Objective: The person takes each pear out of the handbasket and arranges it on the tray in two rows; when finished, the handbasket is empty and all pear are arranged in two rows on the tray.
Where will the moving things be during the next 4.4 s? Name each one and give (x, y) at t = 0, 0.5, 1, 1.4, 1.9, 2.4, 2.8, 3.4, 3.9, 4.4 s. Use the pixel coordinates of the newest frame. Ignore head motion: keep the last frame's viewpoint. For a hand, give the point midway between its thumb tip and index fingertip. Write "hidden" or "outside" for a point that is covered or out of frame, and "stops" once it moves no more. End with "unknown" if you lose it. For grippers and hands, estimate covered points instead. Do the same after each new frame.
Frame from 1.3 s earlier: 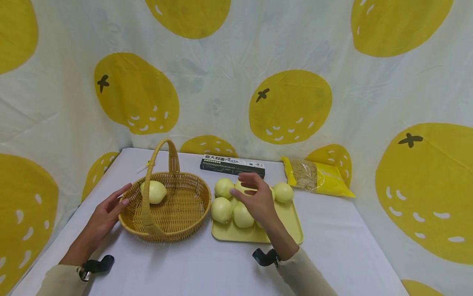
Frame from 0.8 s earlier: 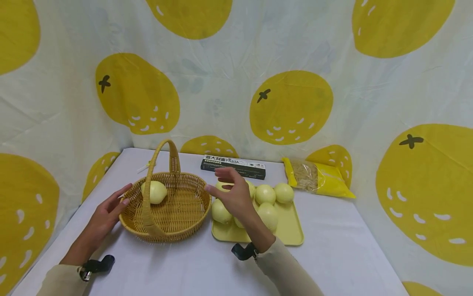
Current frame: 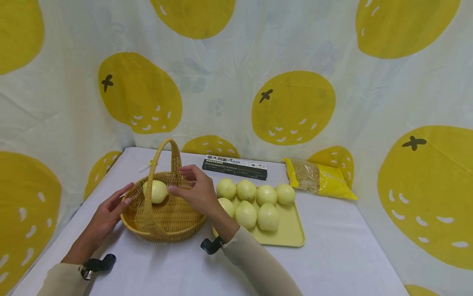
pale yellow pear: (155, 192) (155, 192) (155, 192) (156, 192) (155, 193) (159, 195) (159, 187) (165, 183) (185, 182) (204, 184)
right hand: (176, 179) (160, 179) (152, 185) (155, 191) (154, 194) (157, 194) (156, 187) (164, 182) (186, 180) (206, 182)

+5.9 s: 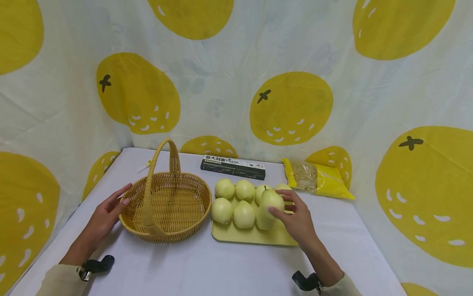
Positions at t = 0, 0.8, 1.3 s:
pale yellow pear: (272, 203) (292, 218) (289, 222)
right hand: (277, 199) (297, 212) (294, 217)

